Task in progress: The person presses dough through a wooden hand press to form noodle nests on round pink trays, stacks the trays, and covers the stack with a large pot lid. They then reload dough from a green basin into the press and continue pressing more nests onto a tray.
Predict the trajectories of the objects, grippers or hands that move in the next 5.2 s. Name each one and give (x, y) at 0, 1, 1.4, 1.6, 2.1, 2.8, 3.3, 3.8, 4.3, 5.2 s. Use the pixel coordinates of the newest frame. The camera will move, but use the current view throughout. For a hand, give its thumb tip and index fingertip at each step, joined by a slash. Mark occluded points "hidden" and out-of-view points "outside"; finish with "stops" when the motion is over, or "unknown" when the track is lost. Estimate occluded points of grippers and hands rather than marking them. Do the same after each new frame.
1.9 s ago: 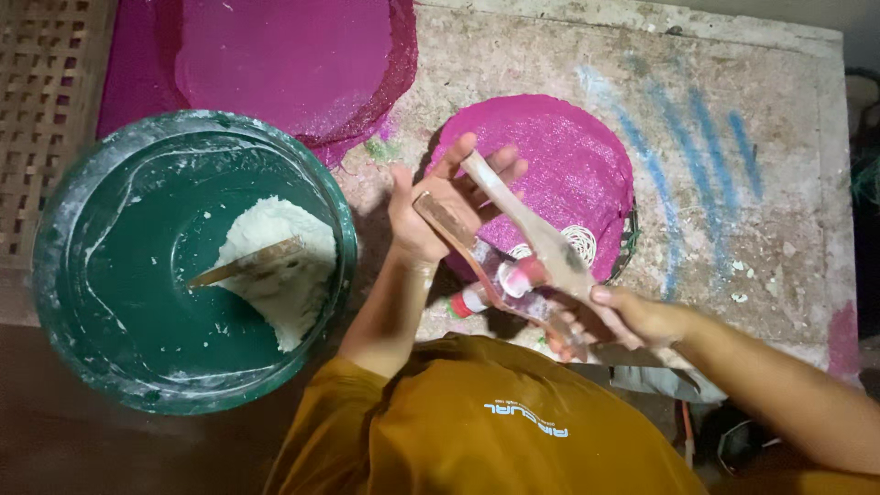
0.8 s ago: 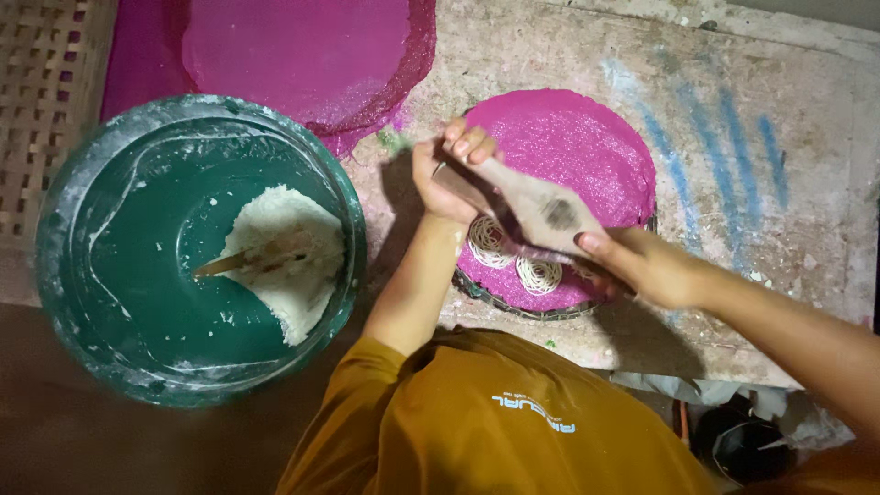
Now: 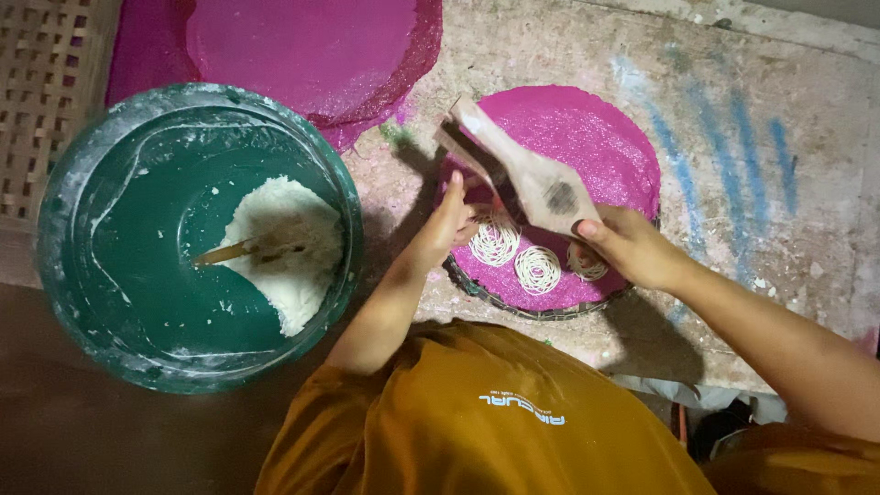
wooden hand press: (533, 190) (497, 157) (494, 151) (503, 124) (508, 113) (581, 179) (578, 176) (592, 163) (609, 148) (546, 140)
left hand: (458, 181)/(480, 175) (380, 100)/(408, 109) (377, 90)/(404, 98) (387, 69)/(414, 76) (438, 119)/(463, 125) (458, 79)/(489, 110) (459, 82)/(489, 113) (475, 75)/(506, 101) (535, 158)/(534, 155) (435, 73)/(473, 96)
right hand: (582, 223)/(577, 240) (539, 168)/(558, 209) (537, 159)/(557, 201) (548, 141)/(573, 176) (553, 136)/(567, 166) (631, 196)/(639, 245) (622, 199)/(626, 220) (642, 187)/(653, 223) (651, 180)/(657, 213) (590, 148)/(596, 178)

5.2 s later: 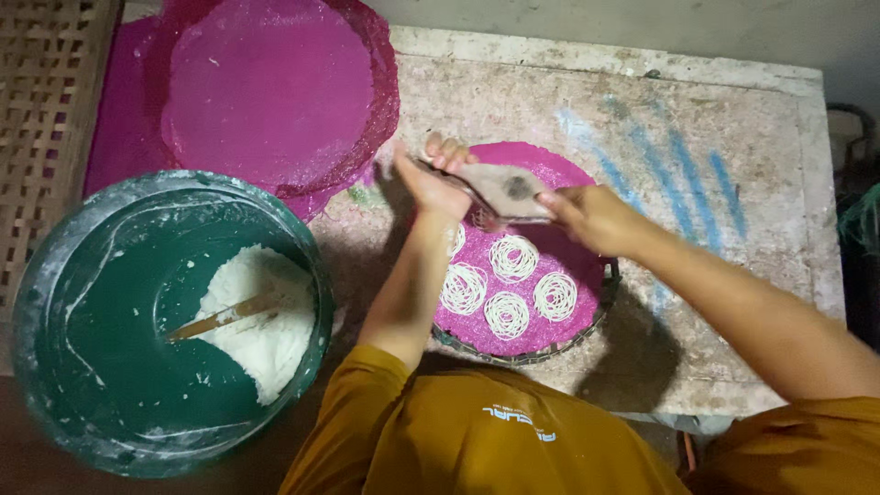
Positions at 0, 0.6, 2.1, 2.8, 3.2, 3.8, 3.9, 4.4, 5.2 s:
wooden hand press: (500, 190) (517, 171) (434, 428) (154, 421) (113, 350) (132, 367) (129, 365) (126, 351) (166, 293)
wooden dough spatula: (223, 318) (223, 318) (223, 318) (223, 318) (219, 275) (255, 292) (280, 288) (231, 319) (128, 337)
left hand: (393, 137)/(429, 156) (416, 120)/(447, 134) (455, 494)/(482, 431) outside/(133, 471) (158, 364)/(131, 355) (169, 357)/(103, 353) (162, 353)/(94, 354) (167, 347)/(75, 334) (207, 313)/(166, 278)
right hand: (540, 195)/(552, 219) (559, 178)/(575, 202) (539, 432)/(566, 332) (297, 293)/(278, 283) (239, 275)/(223, 254) (283, 291)/(282, 285) (308, 288)/(296, 291) (296, 293)/(280, 295) (199, 321)/(178, 311)

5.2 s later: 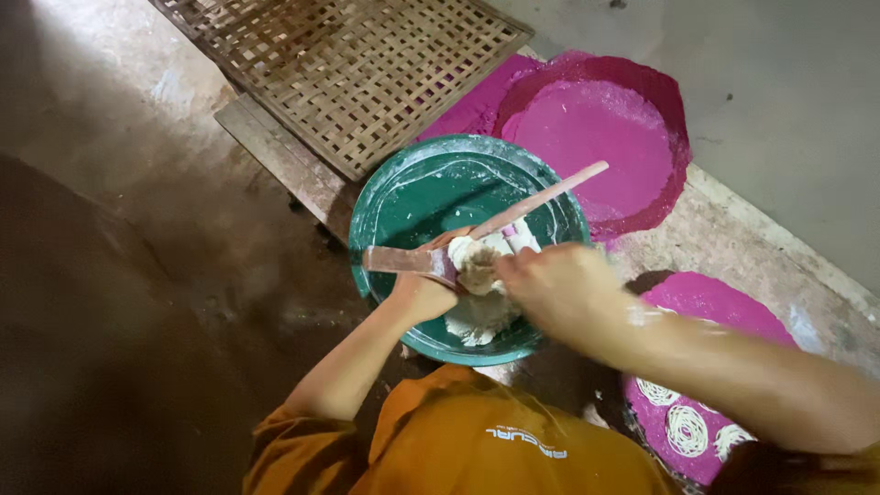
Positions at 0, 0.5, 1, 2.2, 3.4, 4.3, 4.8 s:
wooden hand press: (467, 250) (472, 242) (453, 238) (423, 188) (633, 393) outside outside
wooden dough spatula: (488, 268) (489, 260) (495, 249) (463, 260) (486, 288) stops
round tray lined with pink mesh: (715, 378) (715, 378) (715, 378) (715, 378) (715, 378) (680, 395) (689, 413)
left hand: (478, 282)/(477, 241) (478, 268)/(477, 211) (469, 258)/(463, 220) (449, 208)/(422, 161) (621, 401)/(619, 381) (682, 311)/(671, 300) (609, 409)/(614, 397)
right hand: (528, 291)/(519, 275) (531, 280)/(518, 259) (558, 263)/(540, 251) (511, 277)/(498, 245) (728, 464)/(788, 441) outside outside

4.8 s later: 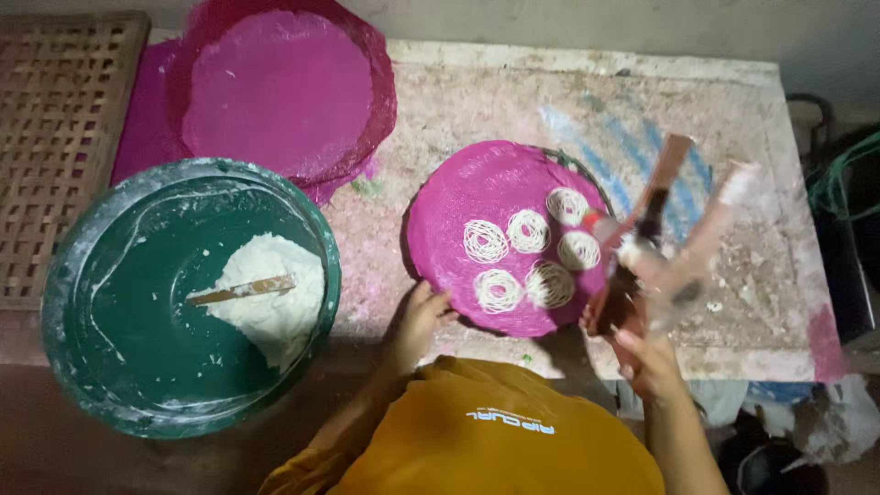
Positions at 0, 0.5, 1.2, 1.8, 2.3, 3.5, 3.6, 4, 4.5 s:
wooden hand press: (657, 254) (664, 284) (677, 283) (693, 239) (664, 248) (521, 256) (510, 257) (514, 245) (517, 236)
left hand: (447, 289)/(450, 274) (445, 279)/(421, 253) (568, 186)/(568, 176) (512, 162)/(511, 132) (457, 269)/(448, 247) (423, 202)/(438, 186) (412, 198)/(428, 191) (413, 185)/(433, 184) (425, 173)/(449, 172)
right hand: (624, 337)/(615, 288) (625, 356)/(627, 327) (624, 310)/(641, 289) (634, 276)/(653, 258) (616, 314)/(625, 266) (576, 278)/(567, 316) (559, 282)/(558, 320) (557, 274)/(567, 314) (561, 267)/(569, 294)

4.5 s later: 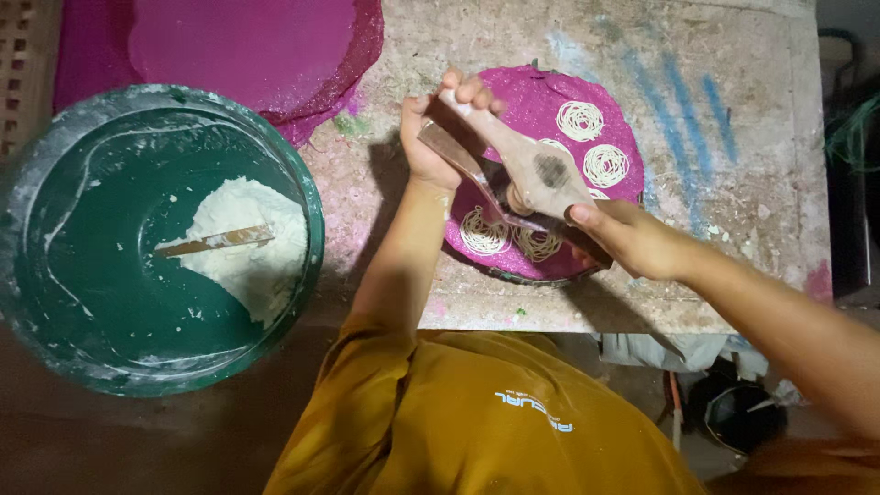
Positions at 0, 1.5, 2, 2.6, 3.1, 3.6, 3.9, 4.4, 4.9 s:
wooden hand press: (529, 176) (485, 130) (484, 117) (500, 95) (525, 130) (529, 108) (512, 102) (545, 86) (583, 56)
left hand: (426, 99)/(455, 98) (370, 77)/(388, 84) (368, 61)/(388, 66) (427, 141)/(427, 111) (391, 36)/(442, 37) (420, 35)/(441, 55) (408, 20)/(431, 44) (450, 33)/(498, 43) (488, 99)/(476, 72)
right hand: (577, 210)/(579, 241) (528, 148)/(547, 184) (528, 138)/(541, 160) (536, 127)/(539, 142) (576, 137)/(569, 193) (564, 123)/(584, 166) (554, 122)/(559, 151) (583, 108)/(592, 145) (615, 93)/(612, 128)

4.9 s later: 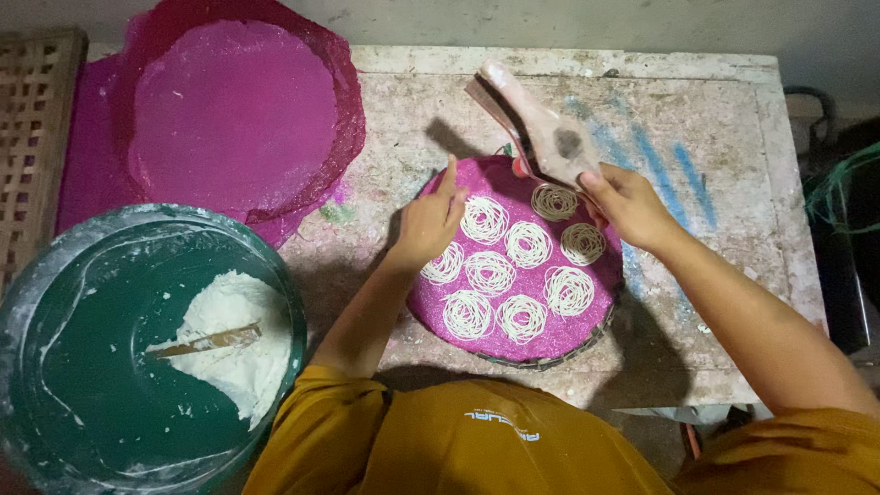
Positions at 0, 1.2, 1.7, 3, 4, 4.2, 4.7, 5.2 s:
wooden hand press: (550, 140) (523, 148) (549, 135) (694, 255) (703, 272) (707, 270) (707, 290) (727, 338)
left hand: (467, 179)/(455, 151) (433, 83)/(460, 106) (477, 103)/(512, 129) (501, 193)/(499, 193) (464, 195)/(484, 174) (458, 185)/(480, 159) (309, 182)/(276, 151) (281, 123)/(275, 94)
right hand: (583, 174)/(586, 202) (562, 166)/(570, 177) (590, 156)/(601, 180) (712, 310)/(653, 292) (716, 329)/(656, 307) (721, 331)/(659, 310) (708, 346)/(660, 319) (718, 401)/(672, 365)

